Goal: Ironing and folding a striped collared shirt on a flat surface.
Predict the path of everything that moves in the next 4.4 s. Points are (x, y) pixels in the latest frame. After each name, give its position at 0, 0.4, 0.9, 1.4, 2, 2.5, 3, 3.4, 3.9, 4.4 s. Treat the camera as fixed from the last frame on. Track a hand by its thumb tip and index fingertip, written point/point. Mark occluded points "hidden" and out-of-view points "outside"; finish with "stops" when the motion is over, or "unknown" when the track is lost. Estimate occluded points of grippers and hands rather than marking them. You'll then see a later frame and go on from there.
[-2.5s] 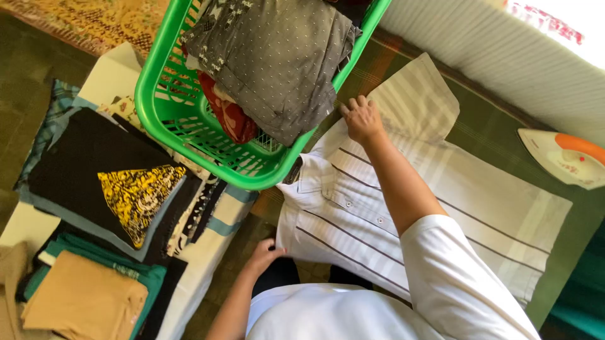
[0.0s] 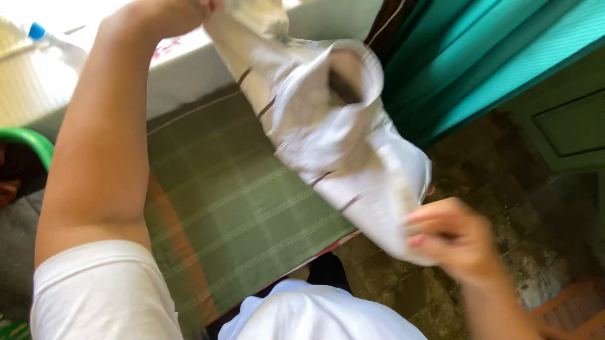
light striped collared shirt: (326, 142) (286, 146) (278, 149) (264, 154) (274, 155) (269, 160) (257, 159) (268, 155) (276, 152) (271, 154)
left hand: outside/(201, 10) (152, 107)/(163, 112) (149, 145)/(153, 131) (165, 224)/(137, 230) (163, 228)/(156, 240) (161, 240)/(144, 248) (202, 266)/(202, 268) (203, 264)/(206, 269) (212, 259)/(199, 262) (243, 228)/(221, 221)
right hand: (412, 241)/(412, 229) (242, 253)/(236, 249) (225, 282)/(208, 274) (247, 239)/(242, 236) (283, 220)/(285, 205) (270, 295)/(261, 295) (398, 174)/(399, 168) (414, 163)/(416, 160) (423, 163)/(425, 156) (406, 137)/(409, 120)

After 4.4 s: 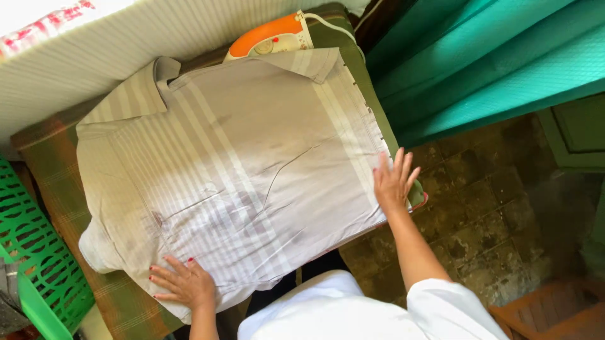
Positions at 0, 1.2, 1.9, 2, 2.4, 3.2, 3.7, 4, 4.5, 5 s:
white and orange iron: (272, 41) (292, 24) (226, 231) (210, 240) (229, 234) (122, 235) (110, 232) (115, 227) (109, 211) (112, 208)
left hand: (189, 262)/(162, 258) (154, 283)/(127, 297) (121, 254)/(119, 253) (114, 255)/(119, 256) (89, 259)/(83, 267) (91, 240)/(98, 239) (93, 240)/(98, 240) (99, 238)/(103, 238) (95, 238)/(102, 237) (93, 240)/(98, 238)
right hand: (378, 169)/(384, 150) (301, 36)/(309, 11) (232, 236)/(223, 232) (215, 243)/(206, 242) (234, 248)/(231, 234) (109, 245)/(120, 232) (94, 244)/(107, 231) (101, 240)/(113, 225) (95, 221)/(105, 205) (99, 217)/(109, 201)

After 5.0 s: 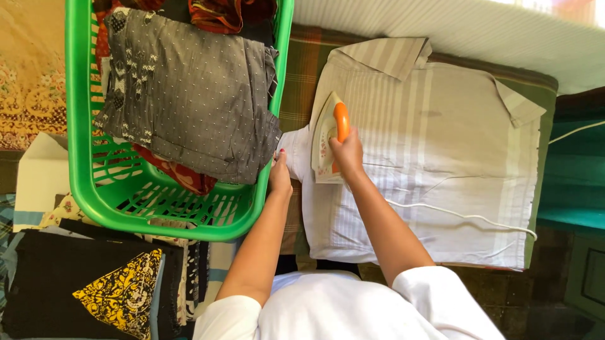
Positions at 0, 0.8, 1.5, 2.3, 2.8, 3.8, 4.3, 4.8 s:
white and orange iron: (333, 138) (331, 160) (373, 224) (331, 226) (350, 215) (351, 194) (346, 189) (327, 180)
left hand: (284, 150)/(279, 149) (283, 154)/(274, 153) (309, 240)/(306, 240) (291, 249)/(290, 244) (300, 178)/(295, 177) (296, 176)/(292, 181) (301, 181)/(297, 185) (299, 192)/(295, 193)
right hand: (331, 141)/(343, 132) (332, 161)/(342, 153) (381, 233)/(379, 219) (338, 231)/(336, 222) (358, 222)/(357, 215) (355, 203)/(361, 196) (350, 200)/(355, 193) (322, 187)/(333, 185)

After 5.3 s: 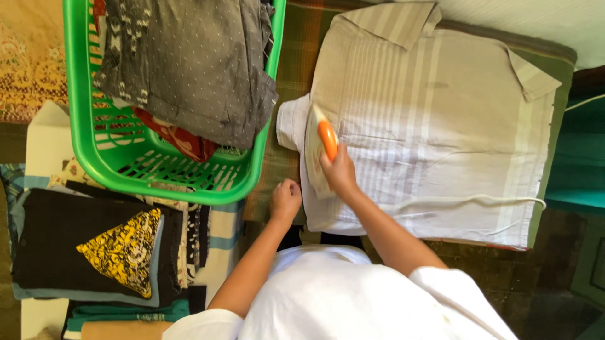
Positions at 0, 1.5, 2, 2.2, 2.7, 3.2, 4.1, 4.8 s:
white and orange iron: (323, 151) (471, 231) (387, 220) (449, 227) (498, 241) (539, 251) (482, 232) (418, 206)
left hand: (294, 189)/(294, 189) (290, 211)/(289, 212) (293, 204)/(288, 207) (289, 204)/(285, 207) (294, 205)/(287, 208) (291, 204)/(286, 206) (290, 195)/(287, 193) (287, 200)/(285, 199)
right hand: (322, 156)/(332, 152) (475, 240)/(473, 227) (385, 224)/(381, 216) (450, 233)/(450, 224) (500, 247)/(501, 240) (545, 256)/(547, 250) (487, 240)/(488, 232) (420, 213)/(422, 206)

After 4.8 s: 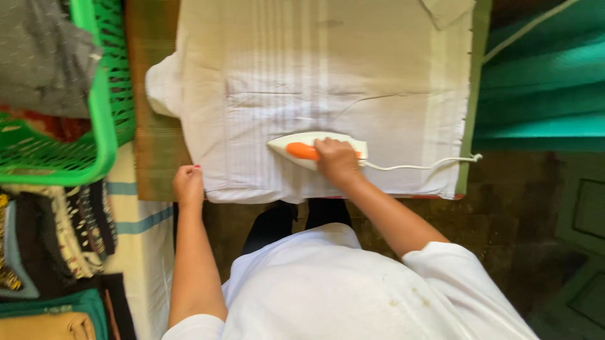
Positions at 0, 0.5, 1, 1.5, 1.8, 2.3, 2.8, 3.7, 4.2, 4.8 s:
white and orange iron: (318, 151) (472, 147) (303, 135) (286, 125) (416, 121) (405, 115) (267, 96) (387, 71) (464, 10) (420, 2)
left hand: (197, 169)/(196, 168) (201, 171)/(196, 172) (180, 149)/(182, 149) (189, 139)/(188, 144) (189, 141)/(187, 145) (182, 101)/(130, 91) (173, 102)/(137, 84) (186, 55)/(171, 40) (190, 30)/(189, 20) outside
right hand: (323, 158)/(319, 150) (485, 148)/(491, 146) (311, 144)/(307, 135) (290, 133)/(284, 124) (426, 129)/(425, 119) (412, 118)/(416, 112) (276, 103)/(269, 93) (399, 80)/(400, 70) (474, 12)/(485, 4) outside

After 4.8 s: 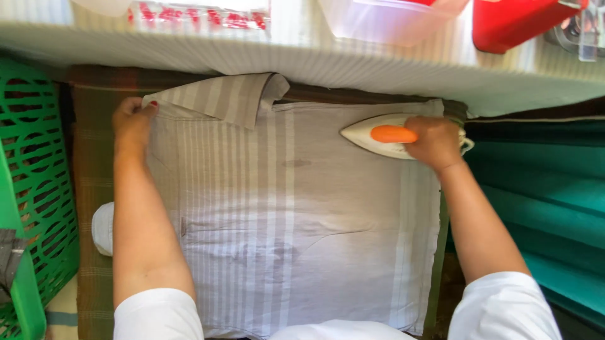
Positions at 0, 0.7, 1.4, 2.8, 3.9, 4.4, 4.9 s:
white and orange iron: (398, 136) (245, 137) (183, 151) (243, 145) (434, 123) (253, 146) (208, 160)
left hand: (156, 104)/(149, 105) (154, 113)/(154, 114) (142, 168)/(144, 167) (192, 161)/(172, 140) (197, 161)/(177, 141) (136, 215)/(88, 213) (139, 216)/(105, 212)
right hand: (412, 136)/(413, 136) (255, 143)/(250, 133) (195, 156)/(187, 146) (253, 150)/(250, 139) (450, 122)/(454, 120) (265, 155)/(258, 140) (218, 162)/(208, 152)

